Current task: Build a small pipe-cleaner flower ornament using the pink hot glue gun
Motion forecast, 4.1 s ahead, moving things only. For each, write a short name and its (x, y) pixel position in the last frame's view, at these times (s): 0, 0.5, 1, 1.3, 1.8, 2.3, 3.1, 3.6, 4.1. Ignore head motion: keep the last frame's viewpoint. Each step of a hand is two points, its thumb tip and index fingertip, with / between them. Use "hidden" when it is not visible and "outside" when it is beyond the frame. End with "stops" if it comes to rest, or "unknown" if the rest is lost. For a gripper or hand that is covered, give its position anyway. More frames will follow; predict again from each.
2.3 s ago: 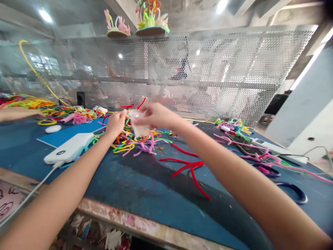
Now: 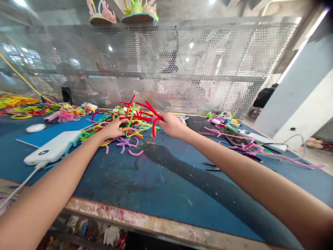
branched red pipe-cleaner bundle: (155, 117) (126, 117) hidden hidden hidden hidden hidden hidden hidden
tangled pile of multicolored pipe cleaners: (125, 122) (117, 118) (116, 119) (116, 122) (115, 119) (116, 119) (116, 119) (118, 118) hidden
long light blue pipe cleaner: hidden hidden hidden hidden hidden hidden (129, 79) (168, 156) (182, 153)
left hand: (123, 133)/(129, 121) (126, 135)/(126, 131) (131, 138)/(138, 116) (129, 130)/(131, 126) (117, 122)/(117, 121) (113, 124)/(110, 124) (114, 120)/(110, 123) (116, 117)/(116, 118) unknown
right hand: (157, 120)/(157, 126) (128, 125)/(129, 123) (129, 130)/(128, 128) (138, 116)/(136, 117) (143, 126)/(145, 124) unknown

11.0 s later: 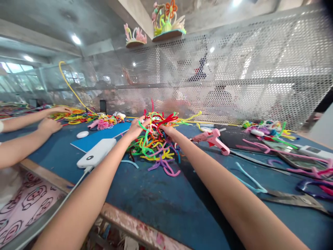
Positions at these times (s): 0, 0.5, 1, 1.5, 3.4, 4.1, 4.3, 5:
tangled pile of multicolored pipe cleaners: (153, 135) (160, 133) (160, 129) (160, 127) (163, 129) (164, 128) (169, 128) (169, 128)
bunch of folded red pipe cleaners: hidden hidden hidden hidden hidden hidden (167, 106) (148, 131)

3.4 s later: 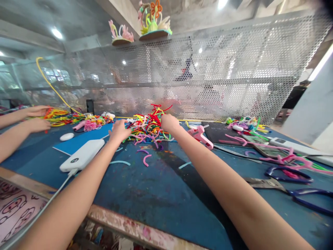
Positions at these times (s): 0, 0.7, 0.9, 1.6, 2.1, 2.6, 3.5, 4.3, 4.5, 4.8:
bunch of folded red pipe cleaners: hidden hidden (153, 106) (135, 131) (133, 132) (139, 143) (138, 143) (140, 142) (140, 141) (127, 121)
right hand: (161, 127)/(160, 124) (165, 120)/(166, 118) (162, 108)/(165, 110) (155, 129)/(153, 128) (163, 112)/(158, 112) (147, 131)/(146, 132) (154, 133)/(149, 133) (154, 121)/(152, 123) (158, 110)/(154, 109) (150, 123)/(149, 124)

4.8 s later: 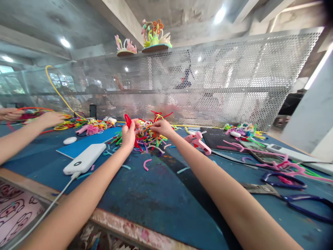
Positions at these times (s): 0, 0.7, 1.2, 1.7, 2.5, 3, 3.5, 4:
long light blue pipe cleaner: (184, 169) (184, 169) (184, 169) (184, 169) (181, 175) (119, 165) (148, 131) (196, 122)
bunch of folded red pipe cleaners: (130, 126) (130, 132) (138, 134) (130, 128) (129, 136) (127, 137) (128, 137) (136, 140)
orange pipe cleaner: (150, 125) (143, 117) (144, 124) hidden hidden hidden hidden hidden
left hand: (135, 122)/(138, 121) (133, 123)/(137, 122) (142, 124)/(146, 124) (140, 119)/(136, 128) (124, 117)/(122, 126) (123, 119)/(123, 127) (127, 122)/(127, 128) (142, 127)/(141, 131)
right hand: (151, 128)/(150, 130) (152, 117)/(151, 120) (145, 128)/(144, 130) (175, 157)/(166, 154) (198, 180)/(193, 180) (131, 163)/(130, 159) (136, 154)/(134, 155) (173, 119)/(173, 118)

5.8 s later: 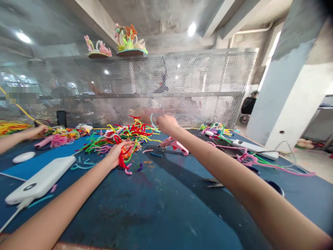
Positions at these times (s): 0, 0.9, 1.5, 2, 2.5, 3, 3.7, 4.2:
pink hot glue gun: (174, 144) (174, 144) (164, 140) (181, 129) (174, 139) stops
bunch of folded red pipe cleaners: (121, 154) (122, 154) (140, 129) (138, 130) hidden hidden (122, 153) (126, 147)
long yellow pipe cleaner: hidden hidden hidden (153, 143) hidden hidden (120, 118) (118, 117)
left hand: (126, 141)/(132, 139) (124, 140)/(133, 142) (145, 131)/(146, 130) (141, 137)/(140, 136) unknown
right hand: (160, 124)/(158, 122) (142, 132)/(141, 131) (166, 147)/(168, 145) (179, 135)/(180, 137) (174, 128)/(176, 120) (128, 130)/(131, 134) (147, 122)/(142, 124) (128, 145)/(125, 146)

